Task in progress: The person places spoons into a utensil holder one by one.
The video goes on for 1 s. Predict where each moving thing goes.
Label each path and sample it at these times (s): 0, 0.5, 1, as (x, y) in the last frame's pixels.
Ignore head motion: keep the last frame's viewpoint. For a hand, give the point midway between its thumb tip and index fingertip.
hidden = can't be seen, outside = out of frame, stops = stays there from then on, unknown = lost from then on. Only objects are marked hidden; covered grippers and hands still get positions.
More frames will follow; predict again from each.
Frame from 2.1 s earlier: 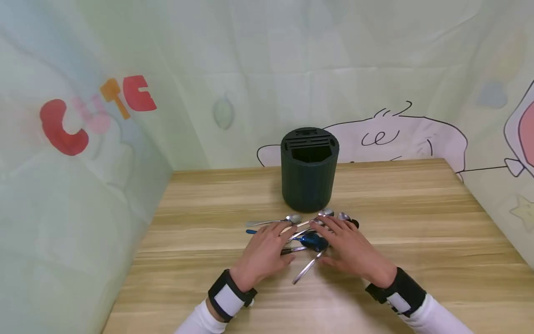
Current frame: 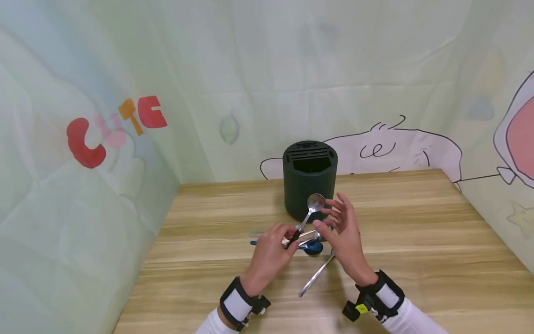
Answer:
steel spoon with black handle: (304, 223) (309, 223) (310, 209)
left hand: (288, 236) (296, 237) (299, 208)
right hand: (316, 205) (302, 218) (302, 205)

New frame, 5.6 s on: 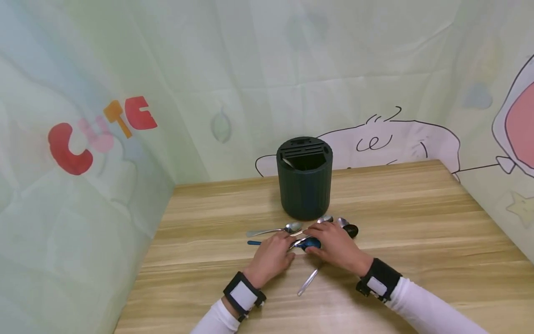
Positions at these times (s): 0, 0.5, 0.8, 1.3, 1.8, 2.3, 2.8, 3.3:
short silver spoon: (299, 242) (300, 243) (299, 244) (299, 237) (307, 220) (307, 225) (314, 206) (317, 171)
left hand: (285, 246) (281, 247) (280, 249) (282, 246) (288, 238) (293, 239) (303, 211) (307, 174)
right hand: (295, 239) (297, 237) (295, 238) (294, 232) (313, 192) (299, 216) (303, 202) (308, 167)

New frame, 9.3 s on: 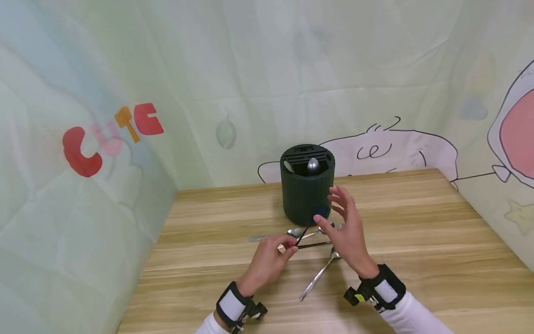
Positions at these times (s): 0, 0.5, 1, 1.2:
metallic blue spoon: (304, 235) (309, 235) (312, 205) (313, 185)
left hand: (287, 246) (299, 240) (304, 208) (302, 192)
right hand: (312, 202) (300, 222) (304, 194) (303, 178)

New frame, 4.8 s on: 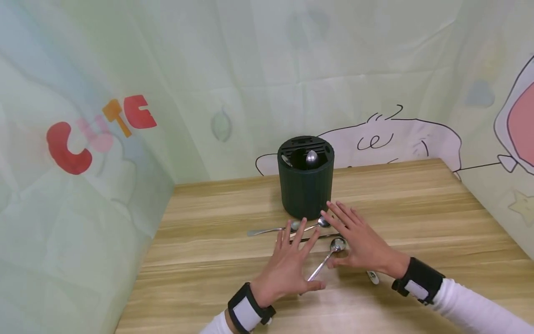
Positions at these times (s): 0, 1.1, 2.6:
long silver spoon: (321, 264) (323, 268) (320, 221)
left hand: (312, 255) (296, 275) (308, 230)
right hand: (314, 238) (318, 261) (310, 215)

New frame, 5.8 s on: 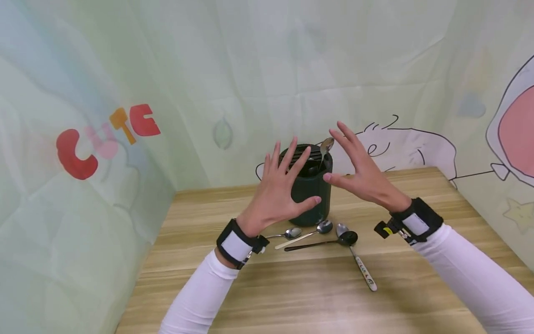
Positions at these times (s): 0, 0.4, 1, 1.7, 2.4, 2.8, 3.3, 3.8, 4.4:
long black spoon: (321, 243) (321, 243) (321, 243) (321, 243) (322, 244) (322, 252) (322, 250) (322, 235) (321, 228)
left hand: (303, 175) (310, 206) (309, 234) (307, 245) (303, 248) (300, 253) (300, 257) (300, 248) (300, 244)
right hand: (316, 154) (316, 188) (314, 225) (310, 239) (314, 243) (318, 247) (316, 244) (318, 206) (322, 215)

